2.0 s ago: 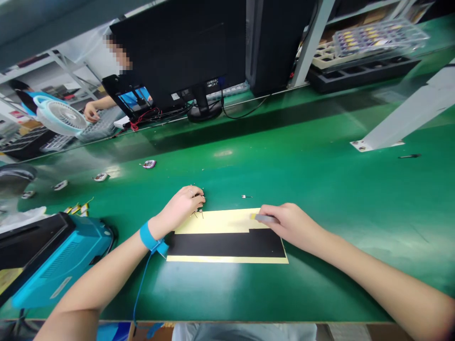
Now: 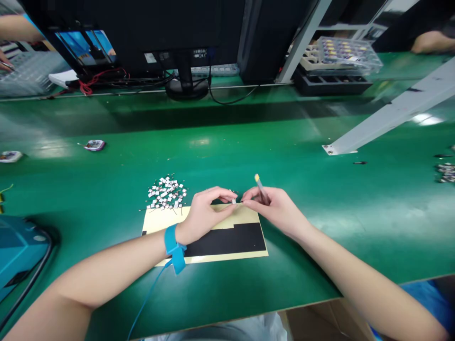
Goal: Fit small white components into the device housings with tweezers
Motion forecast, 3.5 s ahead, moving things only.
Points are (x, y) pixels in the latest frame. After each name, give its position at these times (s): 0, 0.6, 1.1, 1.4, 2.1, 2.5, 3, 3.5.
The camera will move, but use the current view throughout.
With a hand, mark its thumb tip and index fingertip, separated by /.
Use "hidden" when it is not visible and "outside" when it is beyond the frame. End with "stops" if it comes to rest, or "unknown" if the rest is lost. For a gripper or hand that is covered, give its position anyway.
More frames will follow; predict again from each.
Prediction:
metal tweezers with yellow end: (264, 194) (257, 202) (264, 195) (251, 216) (235, 237) (259, 204) (257, 204) (260, 200)
small white wired component: (234, 201) (236, 204) (243, 198) (244, 181) stops
left hand: (236, 205)/(237, 197) (237, 209)/(241, 200) (228, 204)/(238, 194) (181, 184)/(184, 188) (232, 200)/(238, 197) (233, 207)/(237, 202) (232, 212)/(221, 218) (234, 214)/(223, 222)
right hand: (240, 203)/(242, 207) (236, 207)/(239, 212) (242, 204)/(247, 203) (243, 222)/(243, 218) (243, 231)/(240, 233) (238, 207)/(238, 211) (235, 210)/(237, 213) (235, 210)/(243, 212)

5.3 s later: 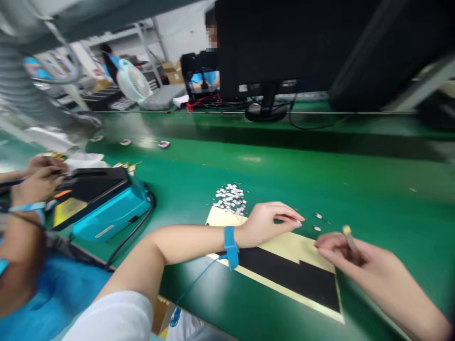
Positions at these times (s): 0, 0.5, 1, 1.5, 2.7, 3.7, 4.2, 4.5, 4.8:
metal tweezers with yellow end: (353, 250) (352, 246) (356, 246) (360, 249) (295, 280) (346, 242) (345, 241) (347, 243) (343, 243)
small white wired component: hidden hidden hidden hidden hidden (309, 231) (312, 238) stops
left hand: (302, 225)/(305, 222) (314, 241)/(322, 223) (314, 243)/(322, 226) (316, 248)/(321, 226) unknown
right hand: (317, 249)/(319, 250) (323, 241)/(322, 249) (326, 242)/(325, 250) (328, 240)/(336, 251) (314, 279)/(307, 275) (314, 238)/(317, 247) (313, 238)/(315, 248) (316, 242)/(319, 250) (313, 242)/(319, 251)

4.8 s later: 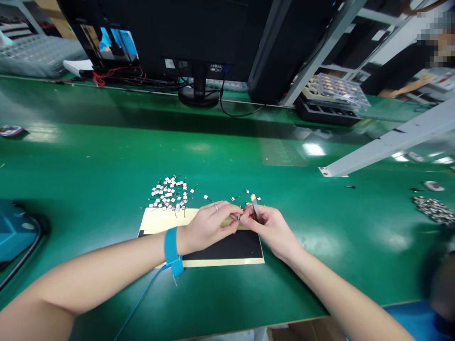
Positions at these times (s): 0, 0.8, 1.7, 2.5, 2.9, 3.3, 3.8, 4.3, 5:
metal tweezers with yellow end: (257, 212) (268, 206) (236, 245) (257, 212) (258, 212) (258, 211) (258, 211) (267, 212) (278, 199)
left hand: (237, 219)/(241, 215) (224, 203)/(229, 197) (233, 213)/(240, 215) (237, 215)/(241, 207) (240, 217)/(242, 209) (239, 218)/(242, 210) (239, 218)/(242, 209) (240, 220)/(240, 209) (195, 194)/(196, 186)
right hand: (239, 219)/(244, 223) (246, 210)/(249, 209) (247, 236)/(242, 240) (242, 214)/(241, 220) (244, 213)/(244, 221) (243, 212)/(244, 221) (240, 216)/(248, 220) (248, 214)/(257, 214) (263, 201)/(266, 200)

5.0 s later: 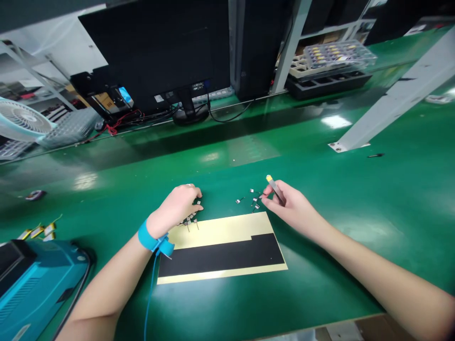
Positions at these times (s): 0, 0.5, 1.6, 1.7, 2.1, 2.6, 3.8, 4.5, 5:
metal tweezers with yellow end: (278, 192) (273, 198) (269, 200) (269, 200) (268, 202) (267, 202) (257, 213) (263, 215) (264, 210)
small white wired component: hidden hidden (220, 221) (221, 221) (223, 218) hidden (240, 218) (242, 221) (243, 221)
left hand: (200, 206)/(201, 198) (219, 205)/(216, 207) (222, 219)/(232, 216) (220, 221)/(232, 222) (225, 217)/(234, 218) (223, 207)/(227, 210) (240, 221)/(242, 205) (241, 226)/(241, 218) (245, 228)/(242, 216)
right hand: (263, 198)/(267, 197) (257, 206)/(261, 205) (254, 210)/(257, 211) (254, 210)/(258, 211) (253, 211)/(257, 212) (253, 210)/(257, 213) (241, 219)/(244, 222) (243, 223)/(253, 227) (244, 223)/(249, 222)

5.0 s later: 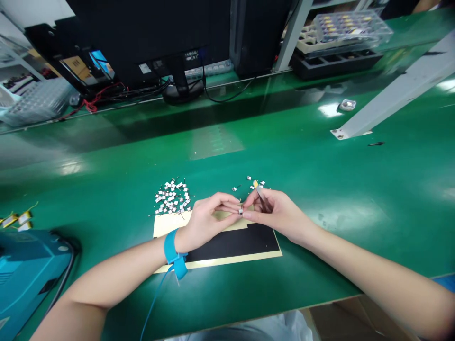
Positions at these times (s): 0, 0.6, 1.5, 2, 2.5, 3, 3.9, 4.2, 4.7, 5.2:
metal tweezers with yellow end: (263, 199) (267, 197) (252, 231) (253, 236) (272, 194) (269, 193) (268, 194) (259, 220) (254, 232) (253, 240)
small white wired component: hidden hidden hidden (245, 192) (249, 199) (250, 200) hidden hidden hidden hidden
small white wired component: hidden hidden hidden hidden hidden hidden hidden hidden (215, 185) (249, 204)
left hand: (242, 217)/(239, 205) (181, 182)/(187, 182) (220, 190)/(229, 186) (248, 195)/(247, 192) (251, 203)/(252, 197) (251, 204)/(252, 195) (247, 198)/(250, 194) (198, 181)/(201, 174) (219, 187)/(216, 187) (248, 202)/(251, 203)
right hand: (241, 213)/(246, 211) (257, 204)/(260, 205) (256, 230)/(252, 227) (264, 227)/(257, 230) (252, 200)/(254, 205) (252, 202)/(254, 206) (252, 206)/(256, 204) (257, 225)/(252, 223) (261, 233)/(256, 231) (269, 231)/(256, 236)

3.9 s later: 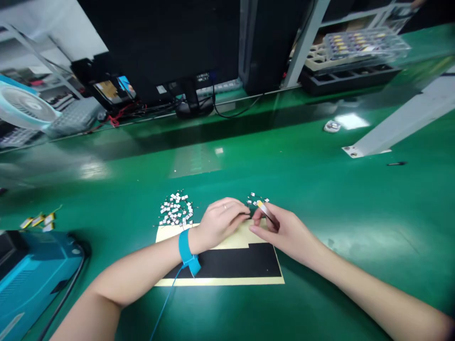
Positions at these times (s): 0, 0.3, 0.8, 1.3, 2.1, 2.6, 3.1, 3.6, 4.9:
metal tweezers with yellow end: (269, 214) (260, 240) (255, 253) (252, 261) (278, 216) (266, 219) (262, 218) (274, 216) (253, 258)
small white wired component: hidden hidden (216, 201) (249, 222) (251, 226) (250, 226) (251, 231) (254, 235) (249, 223)
left hand: (248, 217)/(251, 213) (201, 195)/(204, 188) (219, 203)/(217, 203) (249, 220)/(251, 222) (254, 230)/(252, 226) (250, 229)/(252, 217) (249, 231)/(253, 221) (248, 224)/(249, 219) (246, 222)/(257, 218)
right hand: (252, 226)/(257, 224) (258, 245)/(253, 243) (262, 255)/(257, 251) (270, 254)/(257, 257) (255, 219)/(259, 225) (250, 228)/(255, 234) (249, 230)/(255, 234) (256, 233)/(270, 234) (266, 252)/(256, 252)

